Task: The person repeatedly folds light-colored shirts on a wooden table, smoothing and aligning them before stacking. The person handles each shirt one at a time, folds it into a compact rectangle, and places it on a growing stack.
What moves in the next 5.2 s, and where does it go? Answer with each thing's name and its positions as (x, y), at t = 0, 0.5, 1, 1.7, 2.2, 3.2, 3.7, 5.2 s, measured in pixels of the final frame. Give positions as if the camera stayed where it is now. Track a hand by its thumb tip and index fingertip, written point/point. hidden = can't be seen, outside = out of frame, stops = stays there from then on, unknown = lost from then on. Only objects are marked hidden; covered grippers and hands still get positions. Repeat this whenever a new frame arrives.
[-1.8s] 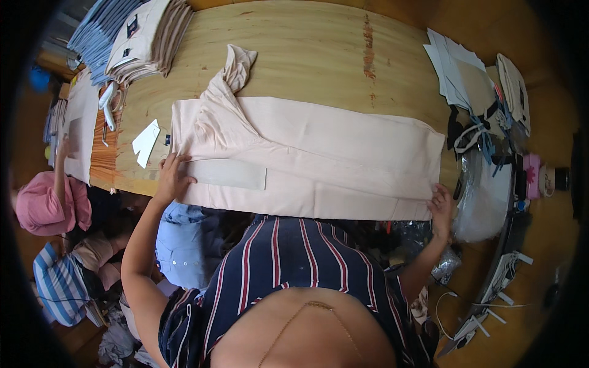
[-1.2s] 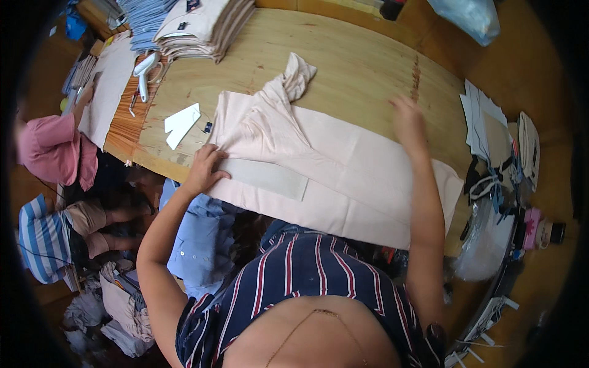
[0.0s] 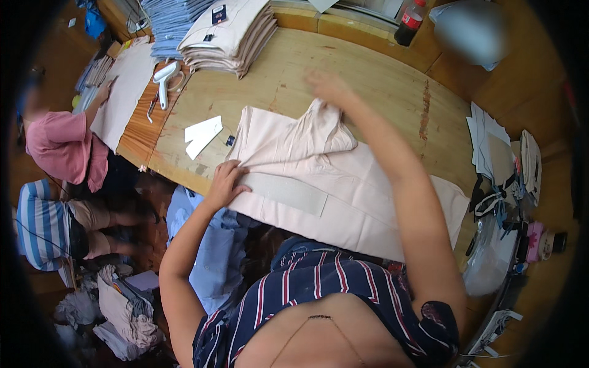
pale pink long-sleeved shirt: (336, 184) (333, 203) (345, 194) (345, 193) (349, 194) (352, 198) (358, 197) (385, 222)
left hand: (250, 191)/(246, 169) (243, 190)/(234, 167) (245, 158)/(247, 139) (249, 154)/(248, 128) (245, 153)/(243, 136) (240, 153)/(240, 143) (262, 134)/(260, 122) (200, 242)/(214, 217)
right hand: (323, 95)/(311, 89) (313, 209)/(293, 190) (399, 175)/(397, 162) (407, 57)/(399, 48) (444, 156)/(434, 150) (415, 189)/(414, 173) (432, 190)/(435, 183) (470, 272)/(473, 266)

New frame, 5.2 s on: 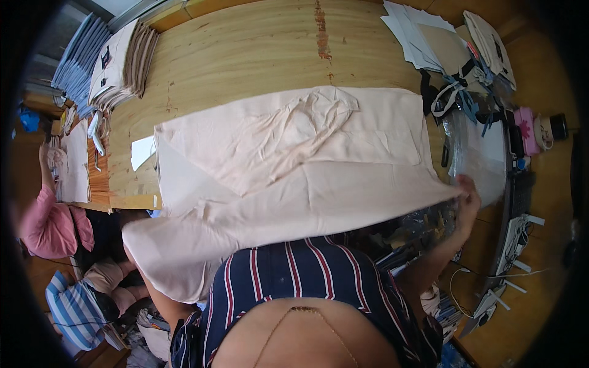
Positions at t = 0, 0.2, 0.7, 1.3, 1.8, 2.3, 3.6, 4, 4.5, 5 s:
pale pink long-sleeved shirt: (294, 166) (297, 152) (294, 141) (255, 150) (257, 141) (246, 145) (265, 139) (227, 139) stops
left hand: (144, 251)/(147, 225) (136, 159)/(149, 146) (266, 146)/(261, 118) (181, 196)/(171, 191) (182, 193)/(169, 180) (179, 195)/(159, 177) (306, 163)/(308, 130) (251, 103)/(276, 112) (265, 130)/(254, 109) (308, 173)/(313, 147)
right hand: (454, 187)/(455, 179) (441, 119)/(443, 119) (393, 108)/(407, 93) (226, 151)/(205, 139) (252, 27)/(264, 29) (319, 13)/(307, 15) (382, 161)/(396, 158) (288, 150)/(279, 140) (307, 172)/(303, 161) (272, 113)/(257, 96)

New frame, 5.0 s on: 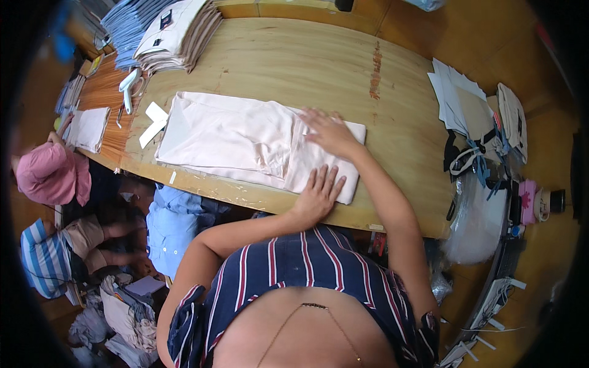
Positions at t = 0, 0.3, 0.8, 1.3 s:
pale pink long-sleeved shirt: (262, 144) (252, 144) (286, 156) (300, 159)
left hand: (331, 196)/(343, 175) (342, 189)/(341, 175) (229, 158)/(230, 153) (242, 135)/(241, 132)
right hand: (314, 134)/(305, 114) (373, 151)/(353, 140) (290, 90)/(289, 91) (315, 99)/(316, 106)

